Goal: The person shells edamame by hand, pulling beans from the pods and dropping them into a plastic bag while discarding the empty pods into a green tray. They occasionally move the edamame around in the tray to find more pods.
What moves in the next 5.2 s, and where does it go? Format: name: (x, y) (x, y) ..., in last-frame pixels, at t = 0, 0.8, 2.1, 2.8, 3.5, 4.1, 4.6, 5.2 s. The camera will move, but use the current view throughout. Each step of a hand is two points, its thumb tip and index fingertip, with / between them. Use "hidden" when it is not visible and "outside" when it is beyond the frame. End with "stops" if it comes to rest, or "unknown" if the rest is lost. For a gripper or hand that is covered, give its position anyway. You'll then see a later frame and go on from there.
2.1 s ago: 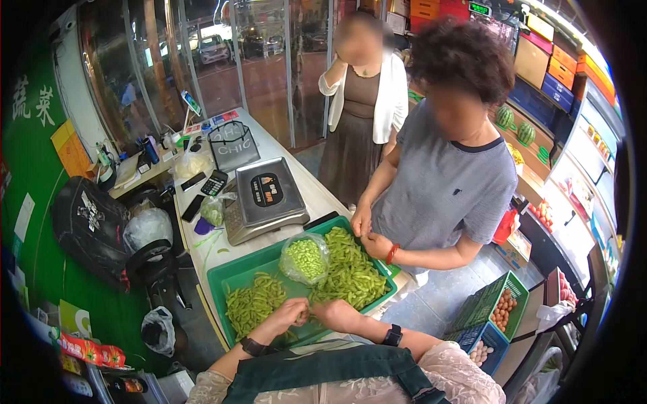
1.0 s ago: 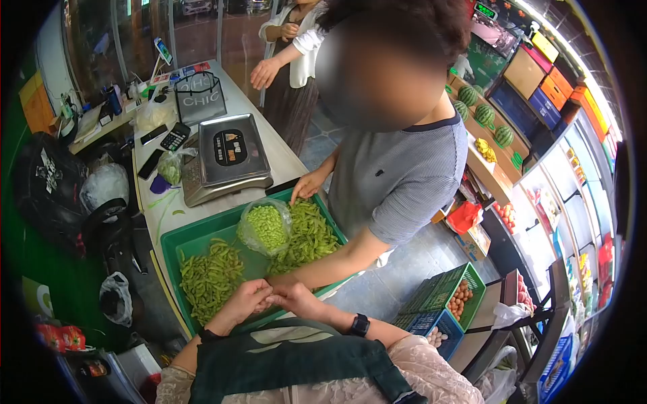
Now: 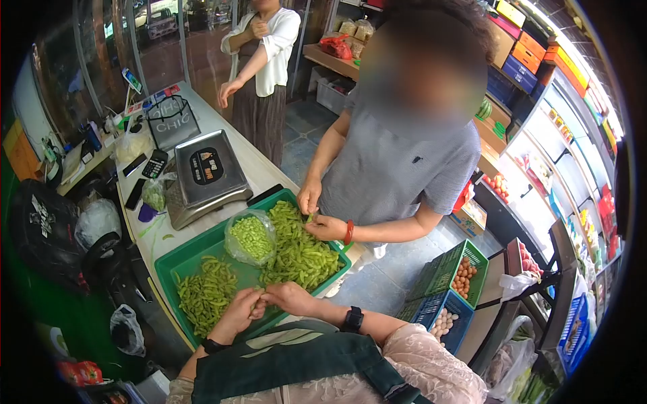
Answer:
left hand: (258, 289)/(262, 299) (258, 289)/(259, 296) (275, 281)/(280, 282) (259, 281)/(263, 293) (257, 285)/(260, 292) (258, 282)/(259, 292) (257, 279)/(258, 290) (263, 273)/(267, 277)
right hand: (265, 297)/(269, 297) (261, 298)/(264, 297) (294, 266)/(292, 276) (266, 288)/(275, 287) (263, 291)/(273, 288) (259, 283)/(270, 292) (262, 283)/(272, 295) (271, 284)/(273, 290)

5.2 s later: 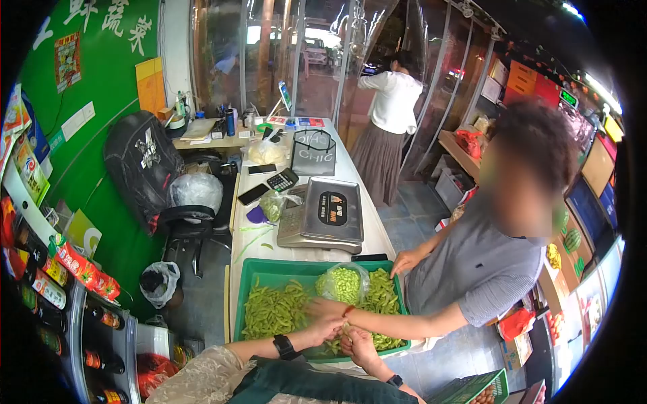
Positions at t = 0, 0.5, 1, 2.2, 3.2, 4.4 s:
left hand: (346, 319)/(347, 324) (341, 341)/(345, 340) (339, 338)/(347, 332) (343, 334)/(341, 340) (352, 341)/(344, 338) (262, 291)/(262, 279)
right hand: (348, 331)/(347, 336) (356, 337)/(353, 344) (342, 343)/(342, 339) (350, 330)/(350, 331) (371, 325)/(368, 326) (344, 303)/(342, 304)

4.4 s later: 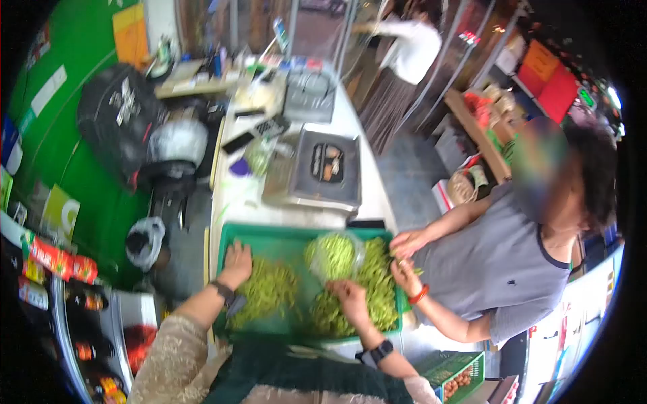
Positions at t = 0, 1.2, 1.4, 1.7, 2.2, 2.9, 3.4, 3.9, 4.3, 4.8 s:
green edamame pod: hidden (255, 263) (287, 288) (302, 304) (303, 304) (300, 305) (316, 304) (318, 306) (315, 307) (327, 322)
left hand: (243, 261)/(244, 247) (254, 258)/(256, 262) (284, 283)/(287, 292) (302, 305)/(300, 313) (306, 294)/(310, 300) (306, 293)/(307, 299) (319, 301)/(320, 308) (314, 301)/(316, 310) (310, 301)/(313, 310) (325, 316)/(321, 327)
right hand: (335, 286)/(332, 287) (316, 302)/(319, 292) (309, 302)/(304, 295) (306, 307)/(303, 307) (313, 302)/(315, 299) (318, 301)/(325, 302) (319, 310)/(324, 308) (317, 316)/(325, 309) (315, 319)/(319, 315) (335, 319)/(324, 325)

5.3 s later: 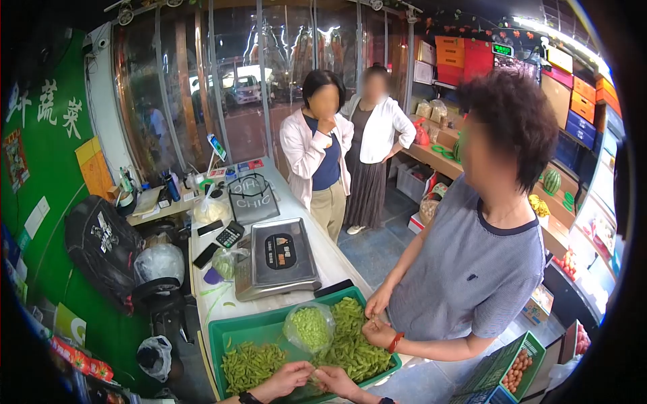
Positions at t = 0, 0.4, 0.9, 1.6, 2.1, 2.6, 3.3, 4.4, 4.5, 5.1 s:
left hand: (310, 370)/(314, 372) (322, 363)/(324, 365) (322, 368)/(328, 368) (306, 367)/(316, 369) (294, 377)/(298, 384) (294, 379)/(296, 387) (292, 380)/(292, 388) (235, 379)/(234, 388) (236, 382)/(237, 391) (272, 378)/(275, 385)
right hand: (316, 371)/(313, 377) (330, 369)/(326, 371) (368, 355)/(368, 354) (309, 382)/(305, 373) (263, 368)/(258, 365) (268, 360)/(263, 361) (302, 390)/(300, 389) (239, 329)/(240, 323) (238, 348)/(240, 344) (278, 384)/(282, 378)

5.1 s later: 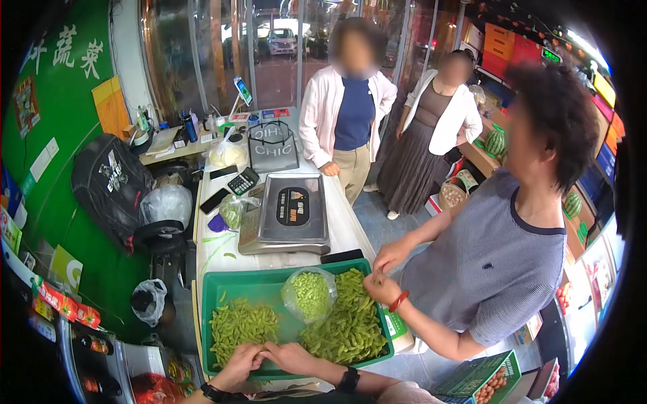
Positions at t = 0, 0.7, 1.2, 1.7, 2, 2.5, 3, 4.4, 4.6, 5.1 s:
green edamame pod: (263, 349) (237, 356) (214, 354) (236, 358) (226, 352) (222, 342) (268, 346) (252, 341) hidden hidden
green edamame pod: hidden hidden hidden hidden hidden hidden hidden hidden (262, 341) (279, 349)
left hand: (259, 347)/(260, 356) (231, 352)/(235, 366) (213, 347)/(211, 357) (233, 353)/(228, 362) (226, 352)/(222, 361) (226, 337)/(225, 344) (266, 335)/(266, 341) (253, 338)/(250, 342) (263, 335)/(258, 340) (276, 344)/(278, 353)
right hand: (264, 355)/(269, 349) (245, 365)/(244, 353) (210, 361)/(218, 360) (236, 358)/(244, 364) (227, 352)/(230, 365) (220, 341)/(222, 350) (273, 349)/(268, 355) (301, 302)/(299, 297) (259, 349)/(265, 342) (278, 356)/(282, 354)

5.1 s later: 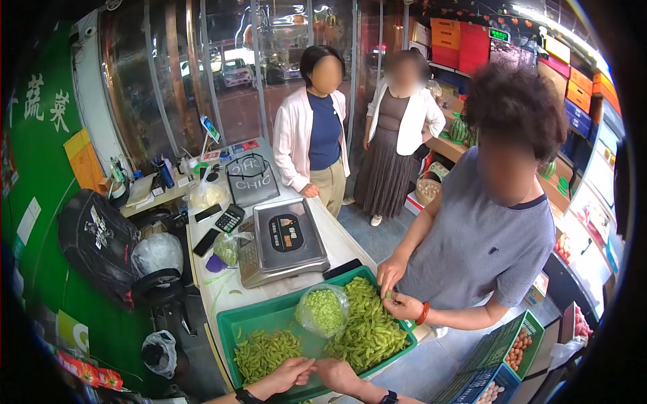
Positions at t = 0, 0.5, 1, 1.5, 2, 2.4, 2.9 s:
green edamame pod: (313, 365) (309, 361) (309, 361) (310, 366) (318, 362) (330, 354) (354, 341)
left hand: (310, 361)/(313, 369) (307, 360)/(313, 364) (306, 361)/(310, 365) (307, 362)/(306, 369) (318, 358)/(320, 364) (326, 352)/(328, 356) (348, 337)/(349, 340)
right hand: (315, 372)/(318, 369) (316, 366)/(322, 366) (316, 366)/(322, 365) (313, 364)/(318, 374) (319, 362)/(318, 368) (332, 353)/(328, 358) (367, 343)/(362, 341)

